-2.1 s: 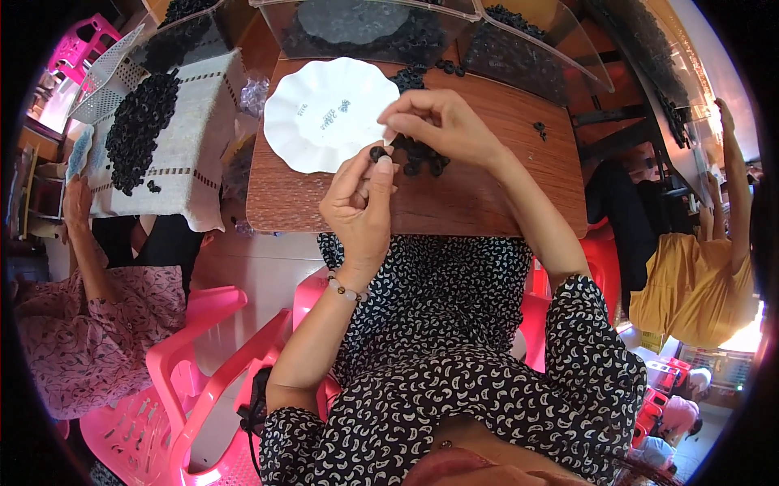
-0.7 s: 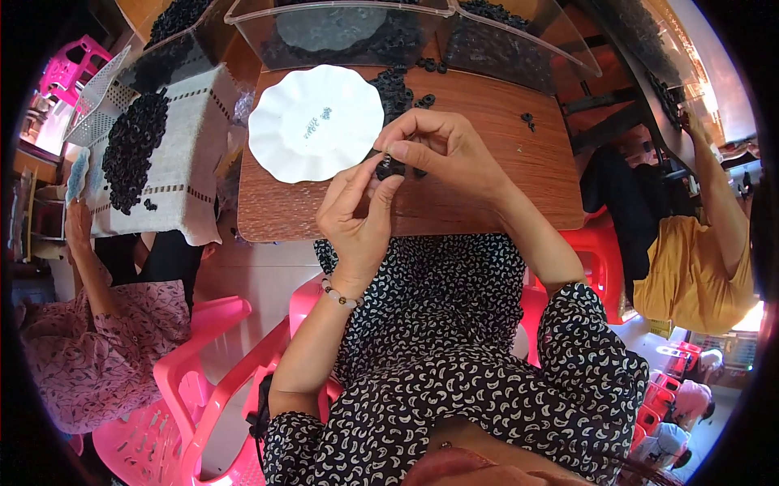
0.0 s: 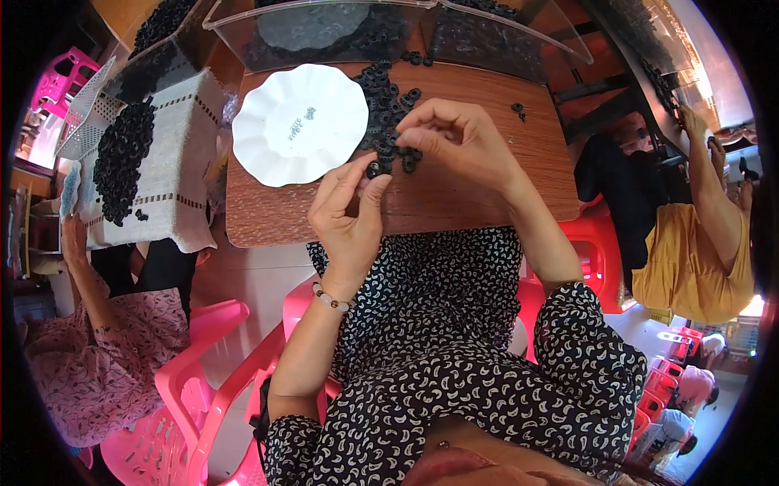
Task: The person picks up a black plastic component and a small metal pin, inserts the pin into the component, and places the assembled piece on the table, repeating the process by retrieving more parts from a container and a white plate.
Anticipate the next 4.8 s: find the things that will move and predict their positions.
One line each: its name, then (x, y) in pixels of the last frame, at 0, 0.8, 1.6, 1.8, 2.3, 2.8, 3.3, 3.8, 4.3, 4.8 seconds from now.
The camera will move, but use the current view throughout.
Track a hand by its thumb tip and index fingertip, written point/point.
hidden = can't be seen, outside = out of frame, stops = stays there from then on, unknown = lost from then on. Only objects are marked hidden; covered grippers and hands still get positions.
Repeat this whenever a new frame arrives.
black plastic ring component: (375, 169) (366, 167) (367, 168) (368, 169) (387, 174) (393, 177) (397, 186) (389, 179) (391, 176) (396, 179)
small black plastic lever: hidden hidden (424, 110) (424, 115) (402, 153) (399, 166) (399, 167) (399, 169) stops
left hand: (386, 177)/(373, 155) (378, 174)/(365, 152) (378, 174)/(365, 155) (378, 175)/(368, 155) (396, 183)/(388, 159) (397, 186)/(393, 160) (394, 194)/(396, 170) (394, 188)/(391, 167) (393, 187)/(389, 163) (397, 188)/(398, 166)
right hand: (407, 140)/(401, 132) (415, 142)/(402, 125) (436, 118)/(435, 110) (435, 122)/(434, 115) (419, 156)/(407, 150) (409, 170)/(398, 156) (409, 178)/(405, 174) (405, 174)/(401, 168) (408, 172)/(402, 167) (413, 174)/(406, 169)

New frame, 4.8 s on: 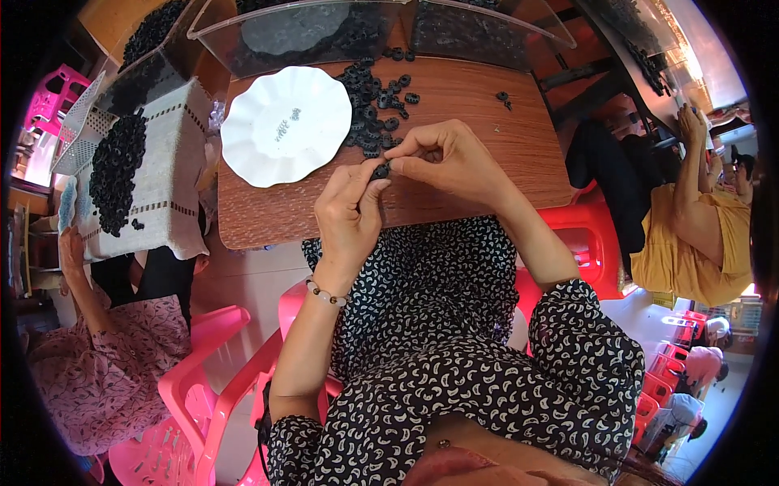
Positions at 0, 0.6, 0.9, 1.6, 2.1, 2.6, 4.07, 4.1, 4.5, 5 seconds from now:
black plastic ring component: (380, 171) (384, 180) (377, 175) (379, 171) (385, 175) (382, 173) (379, 170) (378, 169) (387, 179) (389, 185)
right hand: (396, 165)/(390, 161) (394, 174)/(396, 170) (392, 171)/(390, 170) (400, 175)/(388, 160) (409, 173)/(402, 168) (398, 168)/(393, 165) (398, 156)/(386, 155) (398, 152)/(385, 156) (403, 143)/(380, 194) (396, 155)/(374, 195)

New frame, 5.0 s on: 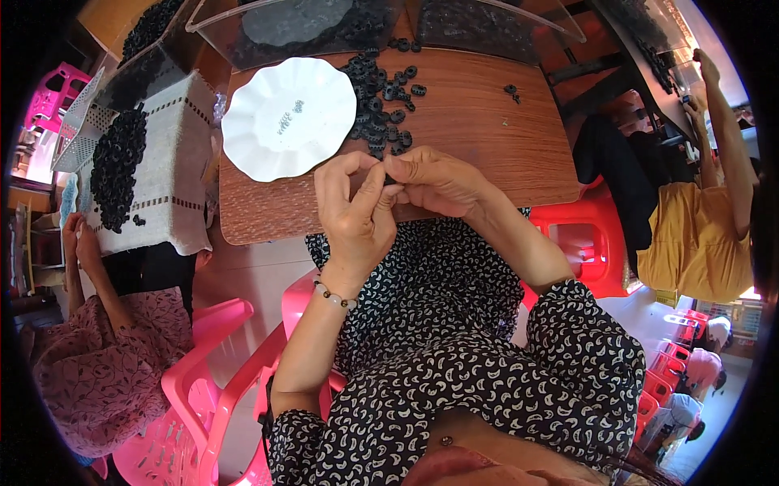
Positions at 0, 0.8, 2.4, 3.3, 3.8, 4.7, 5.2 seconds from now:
black plastic ring component: hidden (408, 107) (418, 91) (377, 123) (345, 151) (357, 153) (363, 156)
small metal pin: hidden hidden hidden hidden hidden (318, 98) (363, 147)
left hand: (393, 182)/(389, 162) (396, 180)/(380, 159) (395, 173)/(390, 168) (387, 167)/(382, 152) (342, 158)/(340, 137) (357, 156)/(360, 136) (367, 164)/(360, 140)
right hand: (397, 148)/(375, 188) (389, 162)/(398, 169) (426, 95)/(430, 87) (401, 173)/(396, 158) (322, 113)/(313, 103) (320, 91)/(321, 95) (370, 144)/(363, 138)

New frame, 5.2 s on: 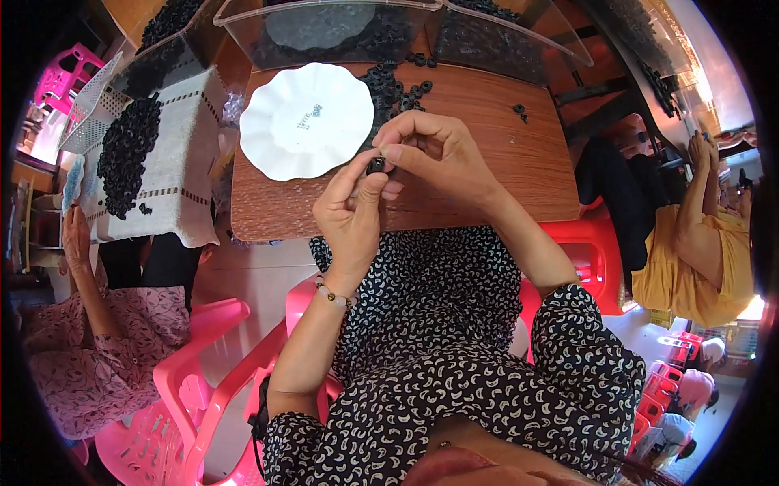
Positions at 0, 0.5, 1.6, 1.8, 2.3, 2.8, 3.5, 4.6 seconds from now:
black plastic ring component: (377, 164) (383, 166) (387, 171) (387, 172) (396, 178) (400, 182) (399, 173) (405, 182)
small black plastic lever: hidden hidden (432, 126) (422, 141) (409, 169) (409, 165) (411, 160) hidden
small metal pin: (380, 156) (384, 164) (389, 169) (389, 170) hidden hidden hidden hidden
left hand: (382, 172)/(376, 149) (389, 172)/(387, 149) (396, 178)/(392, 160) (396, 180)/(392, 161) (405, 187)/(399, 162) (403, 190)/(402, 170) (404, 183)/(400, 161) (412, 192)/(405, 166)
right hand: (388, 152)/(381, 146) (441, 115)/(434, 113) (435, 130)/(431, 120) (429, 145)/(424, 138) (421, 171)/(414, 167) (415, 177)/(418, 177) (421, 159)/(407, 156) (416, 168)/(402, 190)

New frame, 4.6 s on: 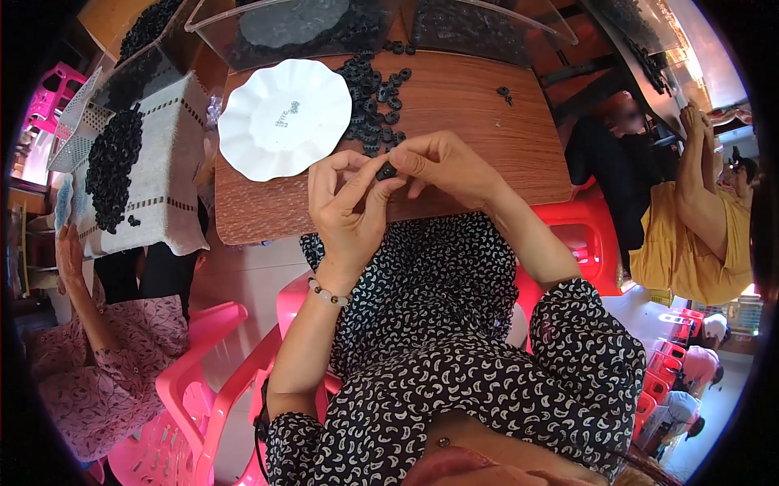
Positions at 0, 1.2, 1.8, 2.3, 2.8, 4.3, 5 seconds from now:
black plastic ring component: (404, 74) (411, 77) (372, 159) (335, 152) (316, 152) (341, 154) (355, 162)
small metal pin: hidden hidden hidden hidden (287, 120) (356, 166) (361, 163)
left hand: (395, 181)/(385, 154) (387, 170)/(385, 162) (379, 171)/(368, 141) (343, 155)/(336, 133) (324, 156)/(312, 138) (337, 155)/(344, 135) (338, 156)/(350, 159)
right hand: (395, 155)/(384, 179) (413, 76)/(416, 67) (385, 159)/(375, 142) (332, 116)/(336, 109) (294, 122)/(299, 114) (367, 169)/(371, 170) (376, 166)/(379, 162)

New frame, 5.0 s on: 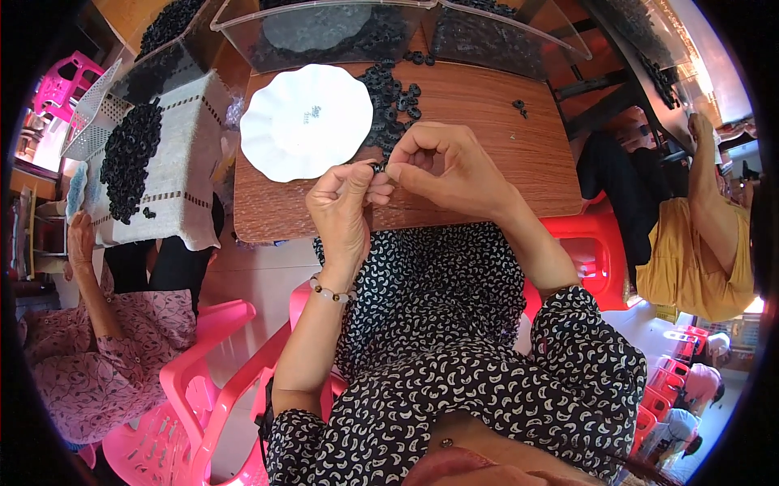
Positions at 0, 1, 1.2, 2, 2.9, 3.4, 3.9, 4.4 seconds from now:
black plastic ring component: (375, 168) (385, 172) (391, 176) (409, 179) (403, 174) (396, 171) stops
small black plastic lever: hidden hidden hidden hidden (412, 100) (406, 161) stops
left hand: (358, 162)/(369, 165) (383, 175)/(386, 175) (382, 174)/(389, 179) (415, 189)/(416, 167) (410, 183)/(413, 164) (404, 179)/(404, 158) stops
right hand: (395, 172)/(398, 169) (399, 177)/(407, 173) (405, 189)/(396, 174) (426, 142)/(423, 138) (417, 100)/(420, 97) (416, 164)/(412, 157) (415, 173)/(409, 158) (421, 171)/(411, 163)

